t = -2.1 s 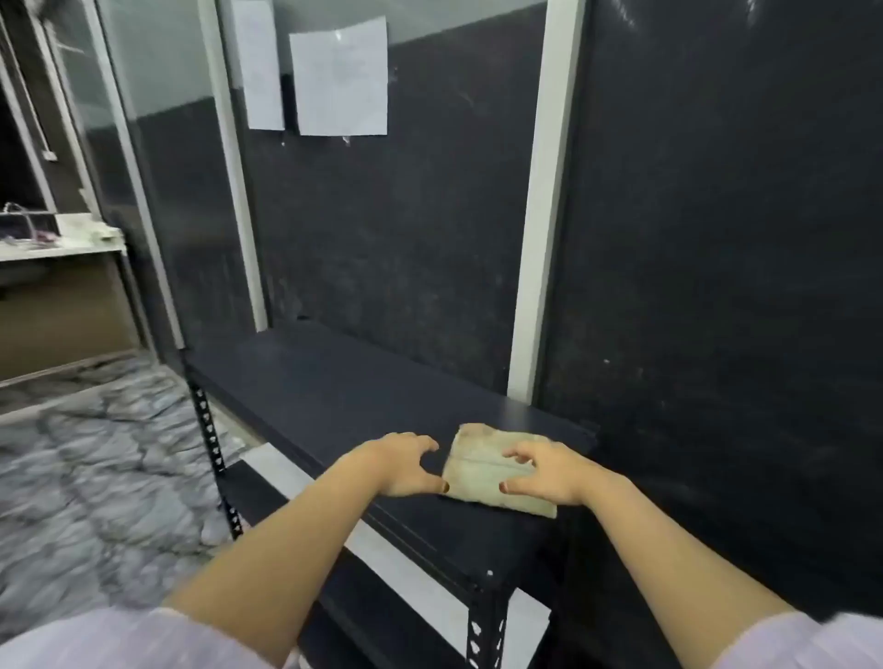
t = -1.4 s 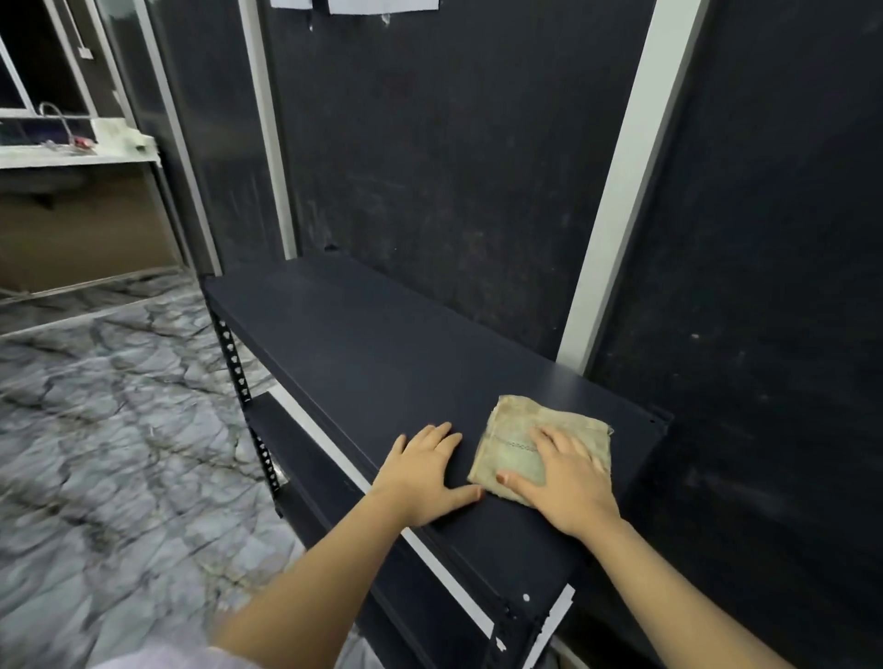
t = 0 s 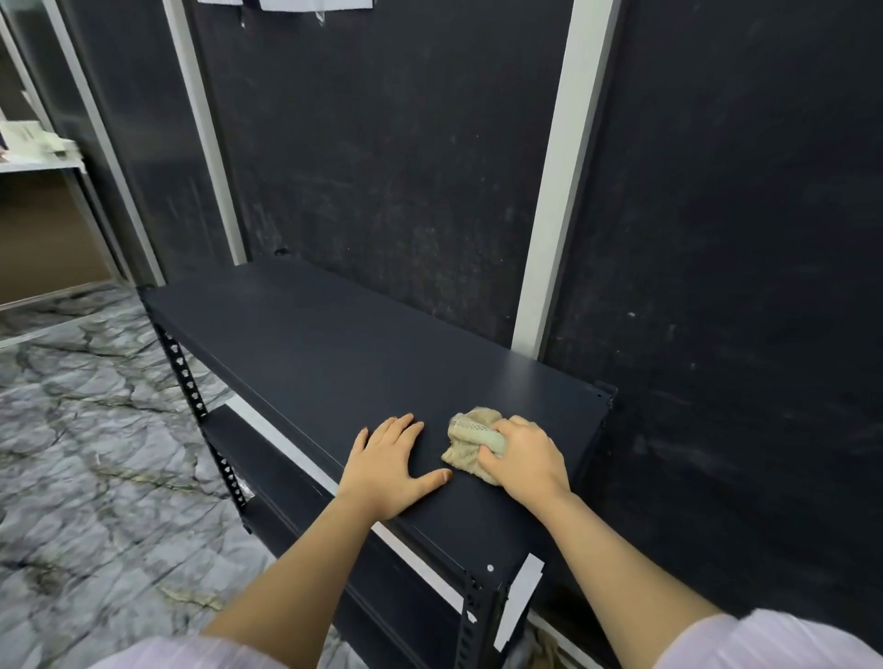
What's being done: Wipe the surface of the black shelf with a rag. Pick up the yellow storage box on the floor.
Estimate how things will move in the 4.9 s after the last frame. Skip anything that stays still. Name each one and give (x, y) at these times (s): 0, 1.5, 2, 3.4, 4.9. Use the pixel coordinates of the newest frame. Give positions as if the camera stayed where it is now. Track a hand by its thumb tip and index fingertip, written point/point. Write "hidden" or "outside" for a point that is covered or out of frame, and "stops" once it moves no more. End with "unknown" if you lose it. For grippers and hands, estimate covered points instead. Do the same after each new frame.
pale gray-green rag: (476, 443) outside outside outside outside
left hand: (449, 467)/(422, 415) (734, 668)/(729, 601) outside outside outside
right hand: (484, 441)/(486, 427) outside outside outside outside

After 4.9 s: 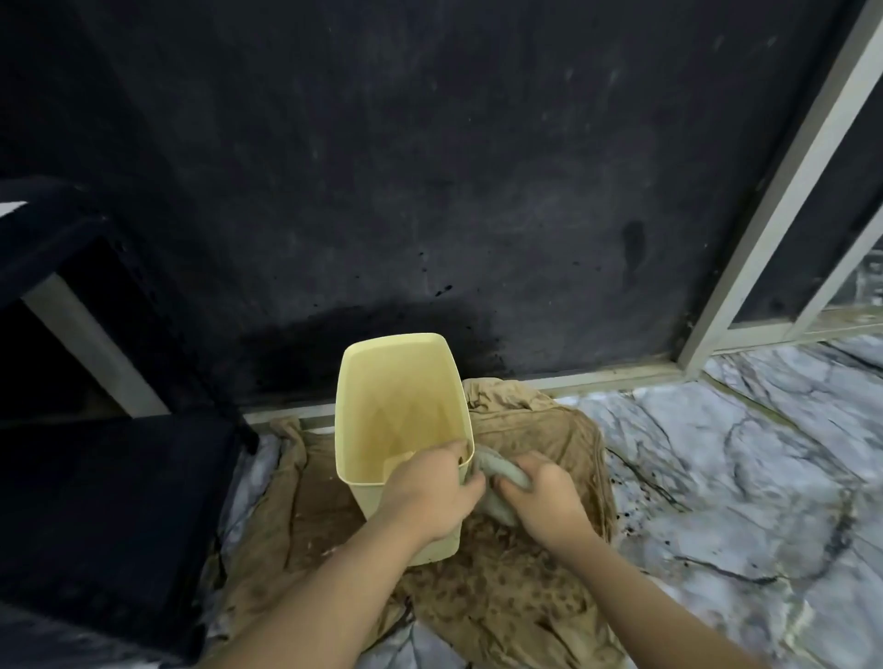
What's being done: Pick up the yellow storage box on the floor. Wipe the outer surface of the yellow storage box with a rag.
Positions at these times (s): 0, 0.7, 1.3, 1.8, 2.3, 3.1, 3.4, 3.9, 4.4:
pale gray-green rag: (497, 480) (456, 492) (446, 510) (489, 518) (486, 517) (513, 524) (521, 539) (487, 521) (508, 500)
yellow plastic storage box: (403, 439) (395, 457) (396, 475) (391, 491) (402, 487) (407, 486) (410, 487) (414, 487) (436, 500)
left hand: (483, 463)/(470, 429) (423, 437)/(427, 453) (401, 474)/(407, 469) (373, 493)/(384, 490) (412, 491)/(417, 488) (420, 492)/(423, 487) (421, 498)/(421, 458) (410, 479)/(420, 475) (426, 497)/(434, 495)
right hand: (500, 477)/(498, 485) (457, 480)/(451, 488) (443, 492)/(443, 498) (491, 509)/(491, 518) (489, 511)/(485, 525) (519, 519)/(513, 539) (522, 532)/(518, 543) (486, 517)/(488, 525) (510, 493)/(506, 488)

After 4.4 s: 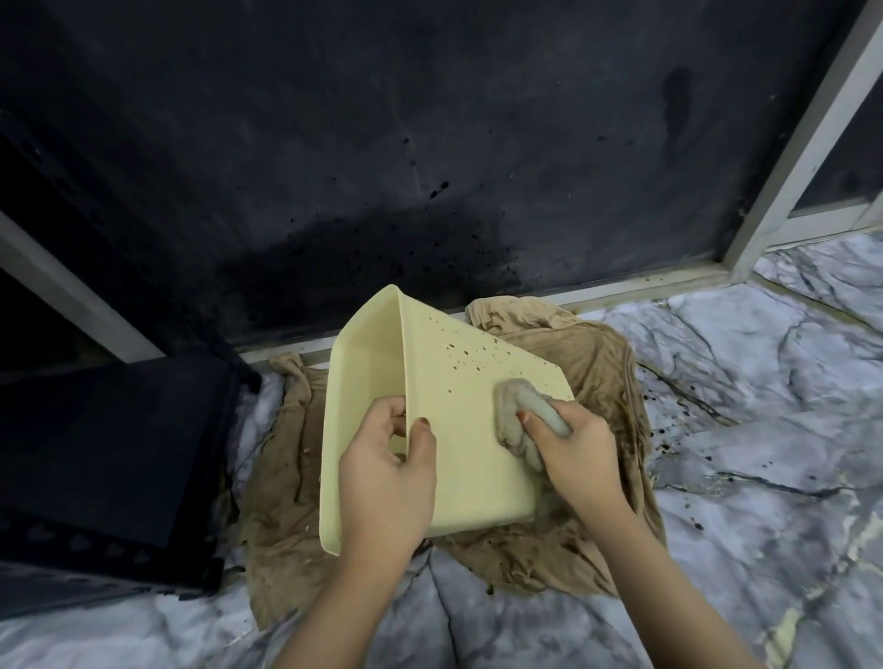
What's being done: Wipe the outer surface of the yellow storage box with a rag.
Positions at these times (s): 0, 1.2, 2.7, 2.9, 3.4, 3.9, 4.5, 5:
pale gray-green rag: (524, 418) (522, 411) (461, 430) (481, 417) (565, 444) (468, 409) (574, 435) (562, 485)
yellow plastic storage box: (436, 421) (429, 428) (426, 444) (423, 443) (420, 445) (429, 441) (429, 442) (435, 457)
left hand: (420, 416)/(430, 413) (400, 422)/(411, 422) (406, 398)/(422, 400) (400, 401)/(417, 401) (380, 398)/(397, 399) (417, 403)/(433, 406) (416, 404)/(432, 398) (416, 375)/(421, 352)
right hand: (526, 410)/(521, 405) (531, 404)/(524, 423) (465, 431)/(457, 434) (485, 411)/(479, 411) (573, 437)/(565, 464) (466, 407)/(468, 425) (580, 429)/(579, 456) (569, 475)/(563, 467)

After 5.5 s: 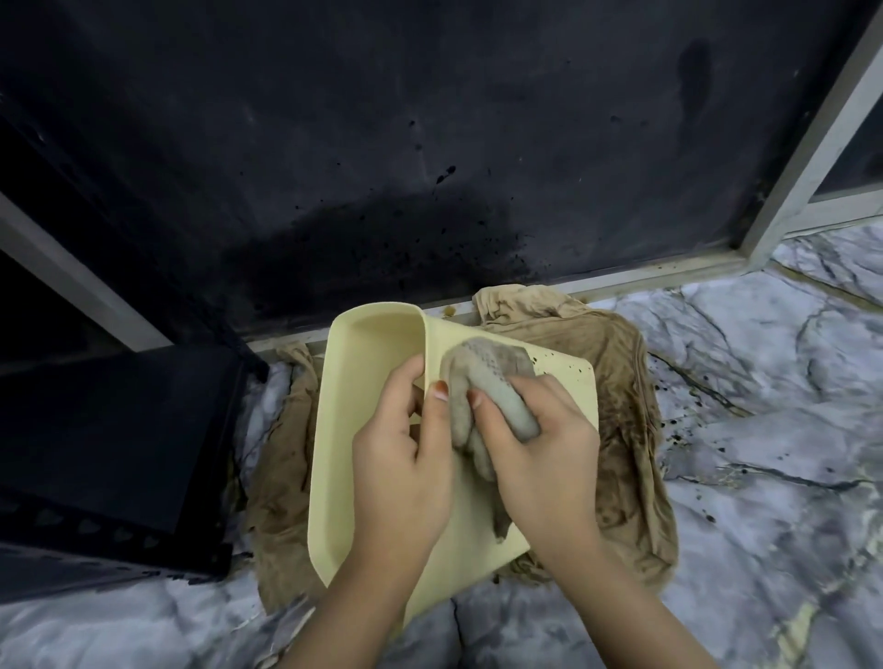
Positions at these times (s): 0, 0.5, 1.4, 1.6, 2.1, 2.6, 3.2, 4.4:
pale gray-green rag: (486, 393) (546, 374) (493, 393) (466, 355) (552, 365) (590, 439) (549, 447) (600, 375)
yellow plastic storage box: (444, 448) (431, 453) (437, 451) (437, 454) (425, 455) (431, 455) (440, 475) (439, 409)
left hand: (438, 383)/(452, 351) (400, 378)/(414, 351) (425, 381)/(435, 347) (421, 383)/(433, 344) (396, 385)/(409, 353) (411, 379)/(413, 326) (434, 338)/(422, 399) (419, 372)/(449, 388)
right hand: (478, 395)/(473, 396) (554, 363)/(554, 393) (490, 392)/(489, 399) (465, 344)/(462, 346) (557, 348)/(558, 369) (598, 435)/(587, 453) (544, 443)/(547, 454) (601, 369)/(604, 392)

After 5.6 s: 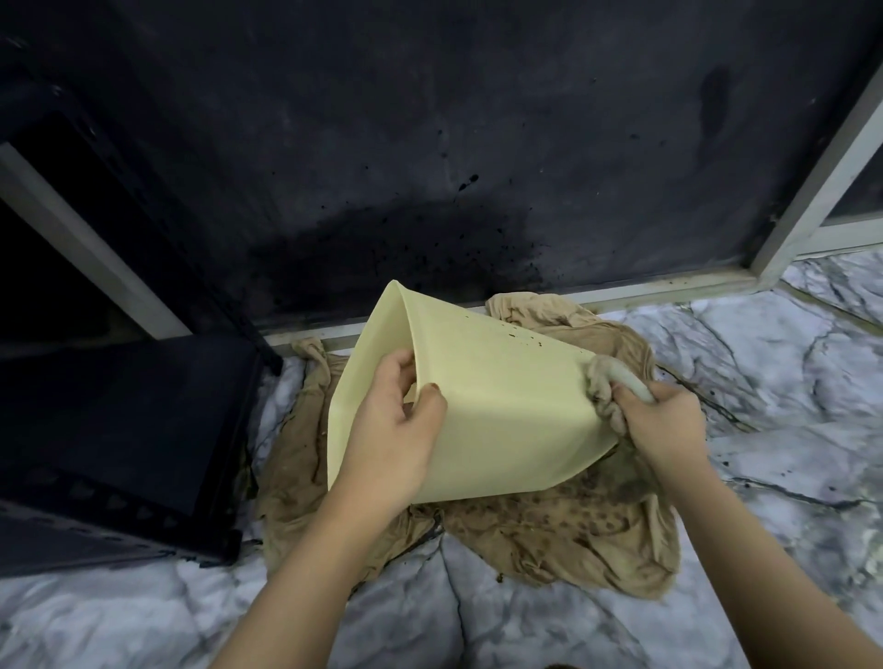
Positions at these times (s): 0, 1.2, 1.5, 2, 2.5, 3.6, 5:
pale gray-green rag: (614, 388) (533, 373) (612, 398) (512, 401) (541, 353) (638, 486) (582, 442)
yellow plastic storage box: (464, 403) (474, 403) (471, 404) (468, 407) (464, 408) (485, 449) (453, 413)
left hand: (434, 381)/(446, 343) (463, 367)/(479, 358) (447, 366)/(463, 362) (438, 363)/(456, 362) (444, 371)/(464, 368) (458, 330)/(469, 357) (486, 378)/(474, 350)
right hand: (618, 387)/(623, 412) (536, 361)/(528, 370) (618, 396)/(622, 424) (518, 397)/(509, 399) (549, 340)/(548, 366) (648, 482)/(641, 479) (587, 434)/(581, 455)

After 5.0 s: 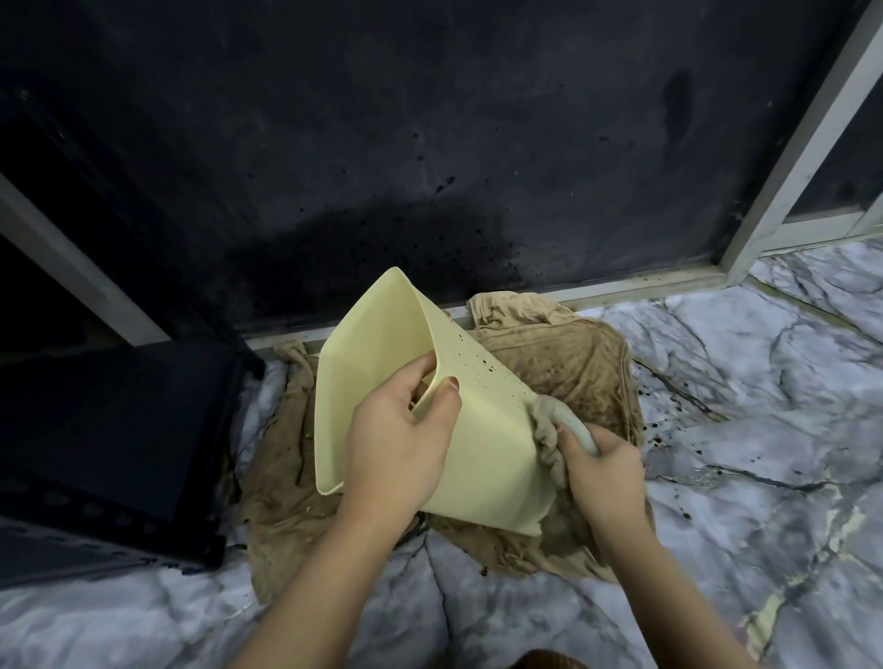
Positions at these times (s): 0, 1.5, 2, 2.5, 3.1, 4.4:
pale gray-green rag: (557, 433) (520, 445) (508, 420) (571, 482) (497, 411) (486, 432)
yellow plastic storage box: (428, 407) (423, 413) (426, 411) (439, 415) (436, 416) (438, 422)
left hand: (459, 372)/(449, 346) (413, 385)/(422, 363) (423, 403)/(432, 376) (435, 414)/(438, 386) (442, 423)/(445, 391) (432, 410)/(448, 397)
right hand: (562, 425)/(556, 446) (520, 438)/(519, 456) (511, 410)/(504, 406) (576, 478)/(570, 486) (498, 404)/(496, 418) (486, 433)/(481, 432)

